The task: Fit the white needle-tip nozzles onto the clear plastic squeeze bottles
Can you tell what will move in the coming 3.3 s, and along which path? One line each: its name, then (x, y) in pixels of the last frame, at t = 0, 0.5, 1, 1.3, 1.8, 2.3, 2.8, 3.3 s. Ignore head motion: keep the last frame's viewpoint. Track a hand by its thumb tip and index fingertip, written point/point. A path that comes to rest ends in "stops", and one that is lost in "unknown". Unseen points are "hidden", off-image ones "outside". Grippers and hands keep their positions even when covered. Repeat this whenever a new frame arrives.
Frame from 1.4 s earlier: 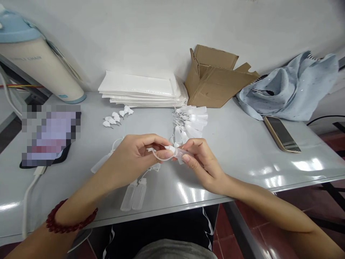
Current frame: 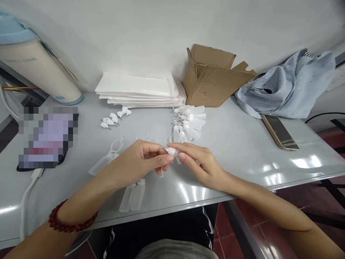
clear plastic squeeze bottle: (180, 153) (179, 155) (185, 157) (186, 158) (186, 158) (187, 158) (188, 153) (190, 150)
white needle-tip nozzle: (171, 151) (171, 153) (173, 156) (172, 156) (173, 157) (175, 158) (174, 152) (174, 150)
left hand: (174, 158)/(167, 170) (167, 149)/(158, 167) (173, 155)/(164, 172) (176, 159)/(177, 162) (175, 159)/(172, 167) (177, 157)/(165, 178) (177, 153)/(169, 171) (169, 152)/(158, 165)
right hand: (180, 156)/(166, 147) (180, 158)/(166, 149) (180, 161)/(172, 154) (181, 158)/(180, 154) (180, 160)/(180, 154) (181, 160)/(182, 156) (180, 156)/(180, 149) (183, 149)/(180, 149)

